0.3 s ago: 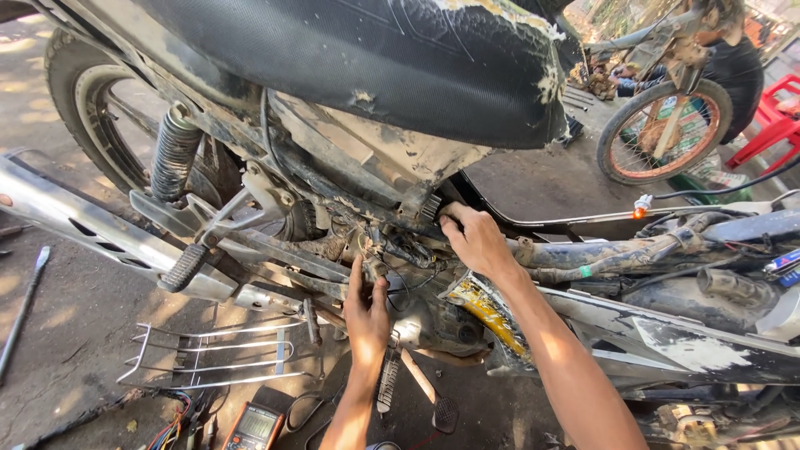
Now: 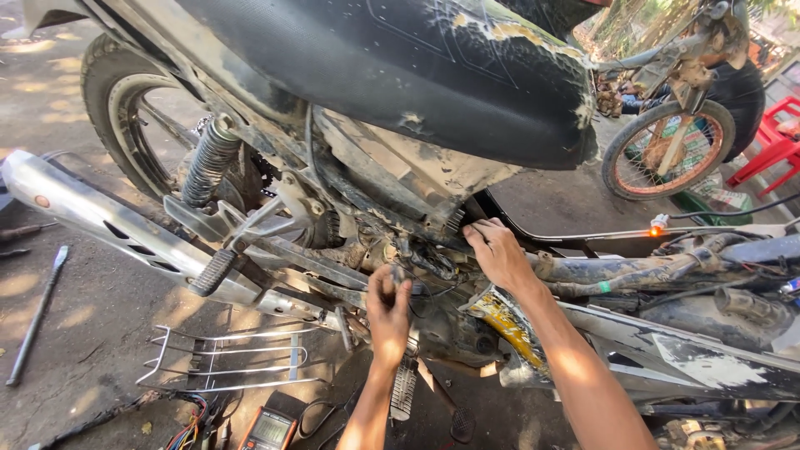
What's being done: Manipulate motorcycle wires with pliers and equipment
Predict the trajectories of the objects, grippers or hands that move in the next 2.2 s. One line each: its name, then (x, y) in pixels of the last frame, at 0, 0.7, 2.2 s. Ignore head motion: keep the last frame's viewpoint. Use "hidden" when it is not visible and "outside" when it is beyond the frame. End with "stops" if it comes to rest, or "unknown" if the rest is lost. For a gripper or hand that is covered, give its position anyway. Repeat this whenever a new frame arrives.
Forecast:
motorcycle wire bundle with connector: (396, 273) (402, 256) (404, 260)

